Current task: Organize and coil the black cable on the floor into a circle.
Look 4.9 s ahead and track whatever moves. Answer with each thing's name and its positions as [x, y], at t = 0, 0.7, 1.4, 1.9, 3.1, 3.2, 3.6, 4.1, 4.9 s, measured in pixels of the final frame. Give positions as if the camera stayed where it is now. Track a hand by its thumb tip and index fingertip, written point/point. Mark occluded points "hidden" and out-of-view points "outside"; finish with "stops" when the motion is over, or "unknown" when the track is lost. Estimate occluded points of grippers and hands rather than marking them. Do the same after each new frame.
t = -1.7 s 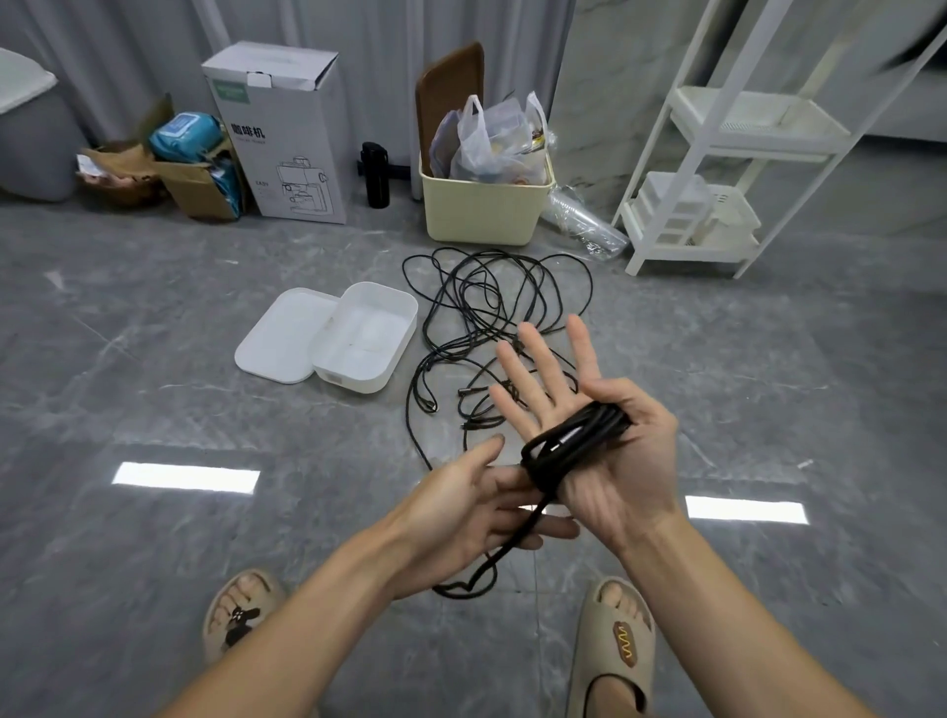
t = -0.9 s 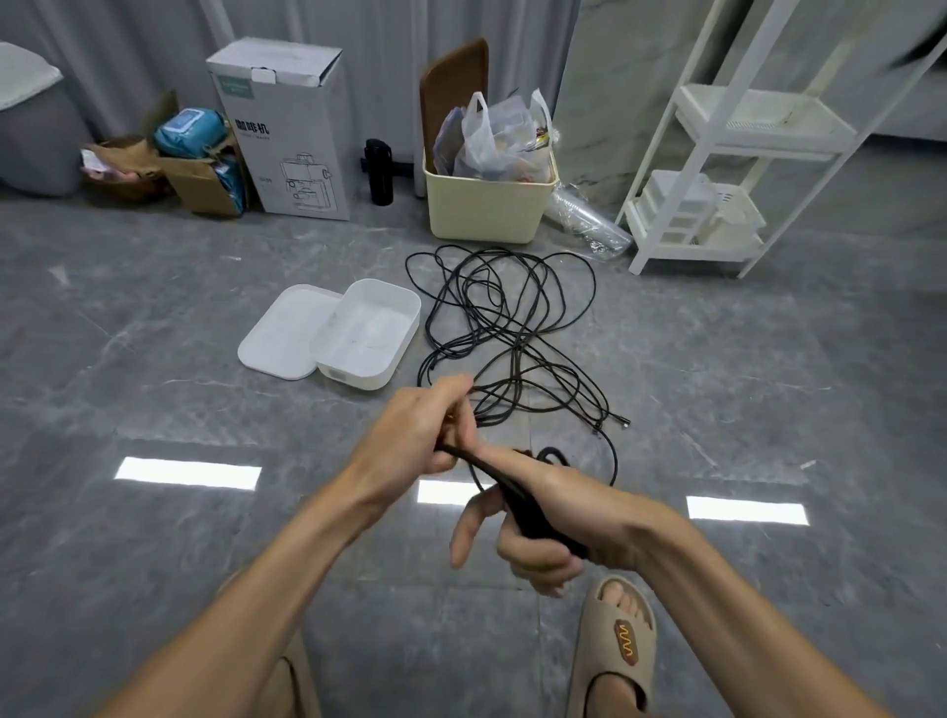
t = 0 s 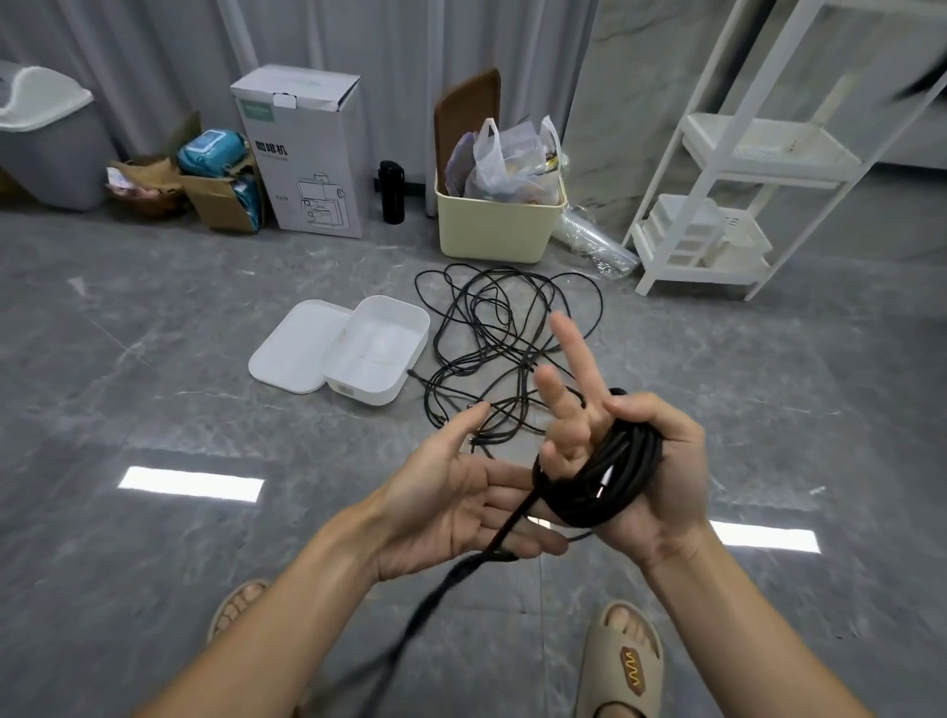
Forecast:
black cable: [595, 477] [581, 453] [580, 453] [583, 460] [515, 530] [520, 536] [517, 539] [532, 499] [535, 494]
left hand: [498, 403]/[579, 500] [519, 529]/[541, 541] [449, 450]/[486, 454] [467, 455]/[462, 445] [454, 411]/[476, 354] [455, 385]/[461, 353] [397, 361]/[392, 366] [426, 377]/[424, 342] [520, 412]/[501, 460]
right hand: [584, 406]/[532, 326] [525, 438]/[509, 362] [503, 485]/[519, 497] [533, 432]/[537, 449] [458, 503]/[458, 517] [462, 506]/[462, 524] [449, 523]/[456, 556] [490, 456]/[481, 490] [493, 438]/[487, 457]

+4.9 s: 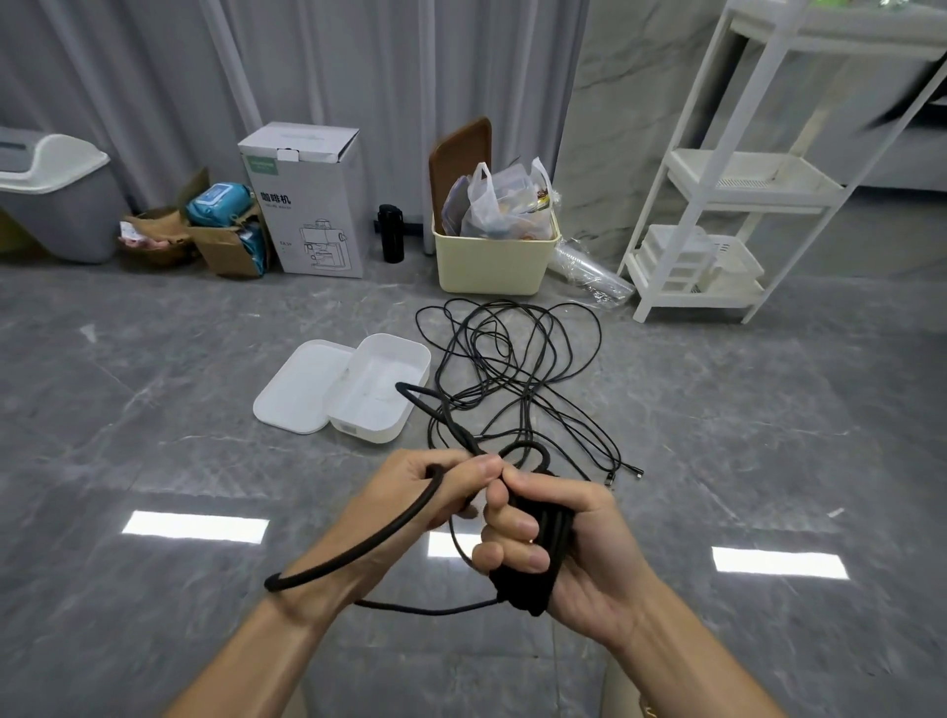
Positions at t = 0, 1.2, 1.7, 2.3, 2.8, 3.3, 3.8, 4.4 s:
black cable: [533, 540] [594, 478] [602, 475] [589, 477] [590, 486] [558, 518] [601, 483] [587, 500]
left hand: [515, 457]/[498, 506] [440, 491]/[457, 469] [474, 492]/[478, 497] [401, 513]/[428, 508] [484, 499]/[433, 522] [472, 458]/[503, 487] [471, 450]/[479, 454] [511, 548]/[542, 475]
right hand: [489, 485]/[484, 504] [514, 497]/[497, 482] [532, 497]/[517, 500] [510, 514]/[500, 516] [530, 533]/[537, 557] [510, 613]/[495, 609] [567, 440]/[534, 437] [576, 428]/[551, 421]

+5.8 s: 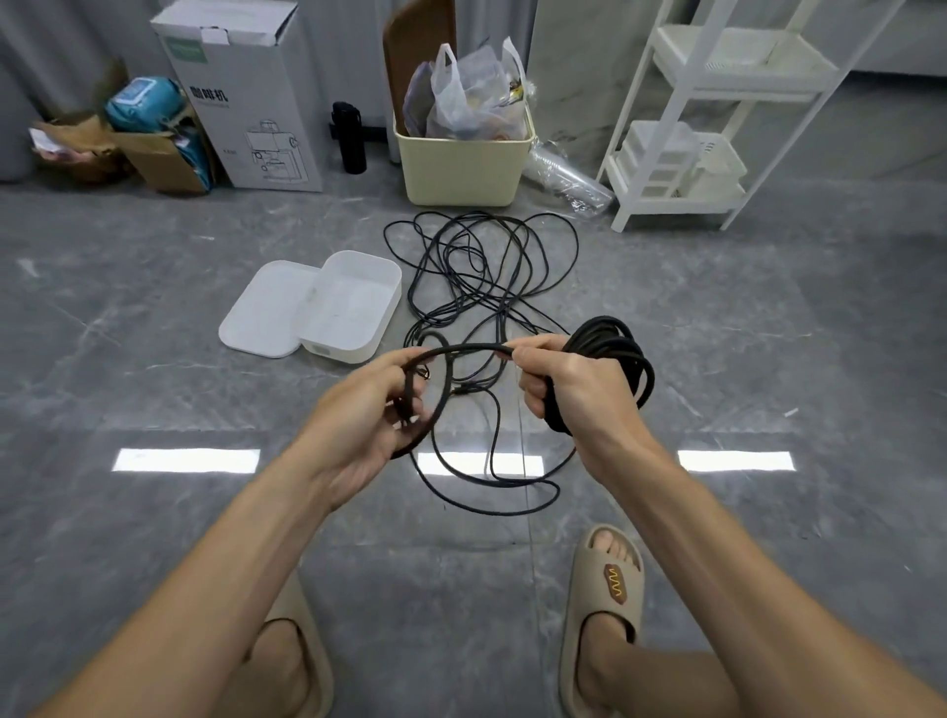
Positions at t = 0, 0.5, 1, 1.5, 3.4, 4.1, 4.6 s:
black cable: [592, 358] [599, 362] [589, 366] [617, 375] [534, 397] [564, 395] [567, 389]
left hand: [407, 395]/[437, 358] [384, 385]/[379, 355] [333, 371]/[331, 355] [434, 420]/[376, 472] [519, 511]/[542, 478] [527, 483]/[498, 496] [471, 439]/[486, 431]
right hand: [514, 360]/[504, 358] [527, 366]/[516, 364] [514, 393]/[500, 394] [552, 384]/[541, 389] [506, 362]/[512, 256] [508, 429]/[478, 372] [470, 443]/[499, 452]

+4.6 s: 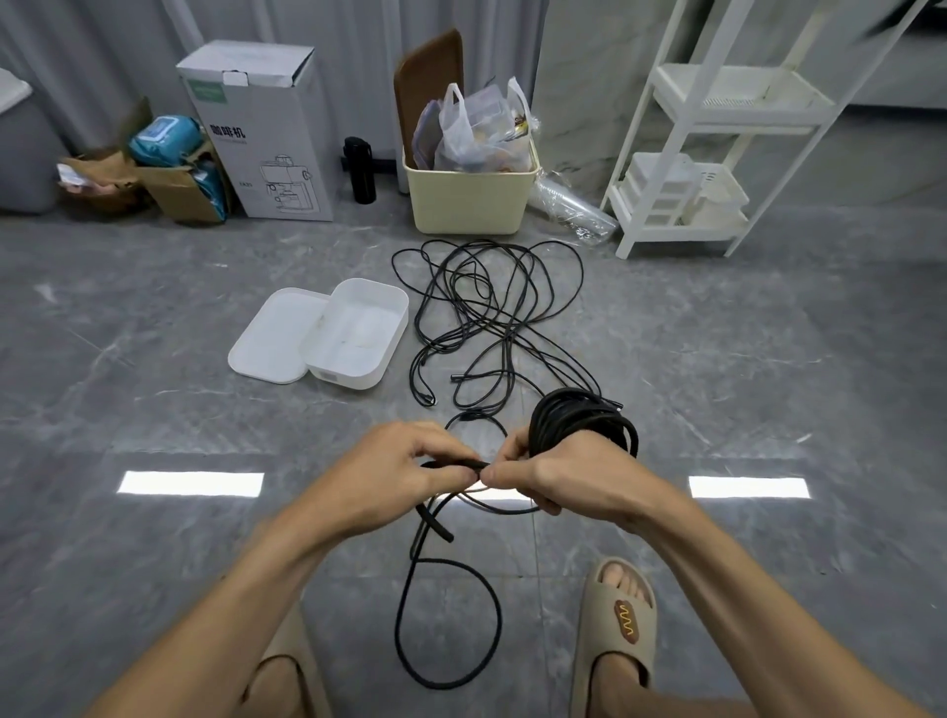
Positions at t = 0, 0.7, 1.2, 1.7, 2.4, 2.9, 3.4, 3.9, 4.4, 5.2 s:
black cable: [574, 423] [600, 410] [637, 397] [615, 395] [612, 405] [634, 389] [547, 465] [541, 474] [528, 466] [589, 406]
left hand: [477, 474]/[492, 466] [487, 422]/[457, 420] [413, 460]/[440, 455] [457, 478]/[508, 443] [524, 404]/[540, 376] [415, 346]/[431, 354] [394, 370]/[393, 332] [477, 402]/[509, 404] [510, 410]/[545, 417] [526, 479]/[565, 499]
right hand: [476, 478]/[506, 487] [510, 411]/[524, 430] [547, 375]/[554, 399] [518, 369]/[524, 398] [528, 368]/[532, 394] [541, 377]/[551, 406] [473, 451]/[476, 470] [510, 437]/[467, 416] [508, 414]/[432, 367] [525, 382]/[556, 287]

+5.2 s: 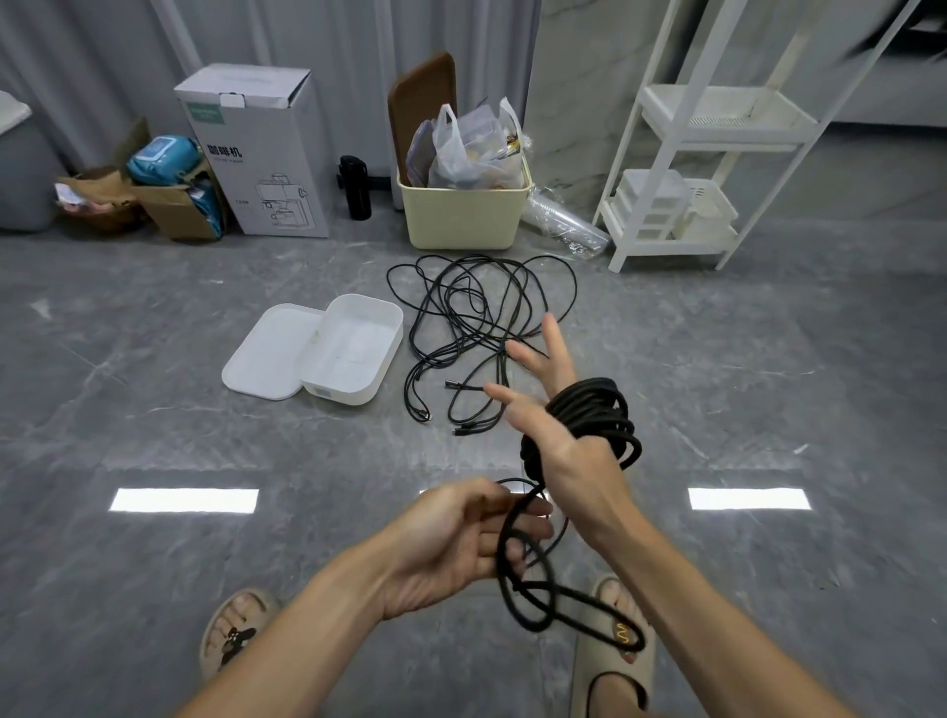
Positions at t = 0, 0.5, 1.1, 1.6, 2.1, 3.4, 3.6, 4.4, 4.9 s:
black cable: [577, 423] [558, 454] [524, 487] [501, 523] [515, 490] [521, 467] [528, 446] hidden hidden
left hand: [516, 498]/[555, 517] [474, 523]/[487, 536] [472, 479]/[480, 478] [486, 463]/[505, 448] [478, 476]/[491, 446] [483, 449]/[506, 431] [481, 440]/[502, 408] unknown
right hand: [512, 401]/[542, 307] [505, 496]/[492, 498] [466, 543]/[477, 571] [461, 577]/[446, 636] [494, 541]/[452, 602] [509, 422]/[445, 429] [520, 390]/[437, 378] unknown

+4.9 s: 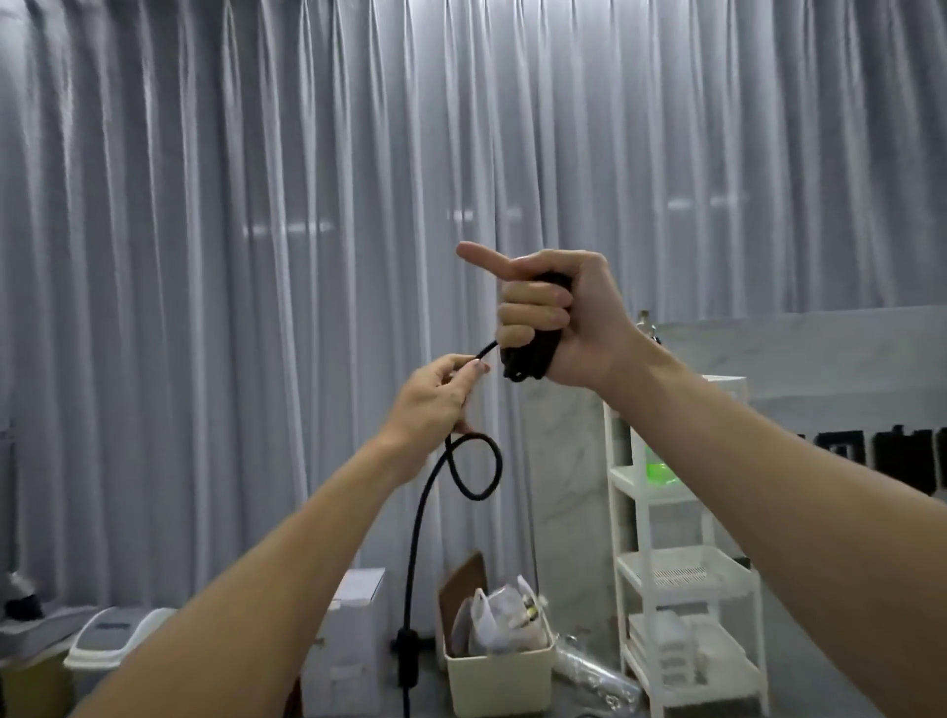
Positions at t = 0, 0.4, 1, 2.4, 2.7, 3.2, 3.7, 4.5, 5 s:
black cable: [533, 338] [547, 262] [579, 351] outside outside outside outside outside outside
left hand: [481, 363]/[490, 372] [520, 354]/[534, 365] [551, 421]/[523, 439] outside outside outside outside outside outside
right hand: [509, 277]/[454, 256] [537, 195]/[501, 173] [532, 366]/[518, 384] outside outside outside outside outside outside

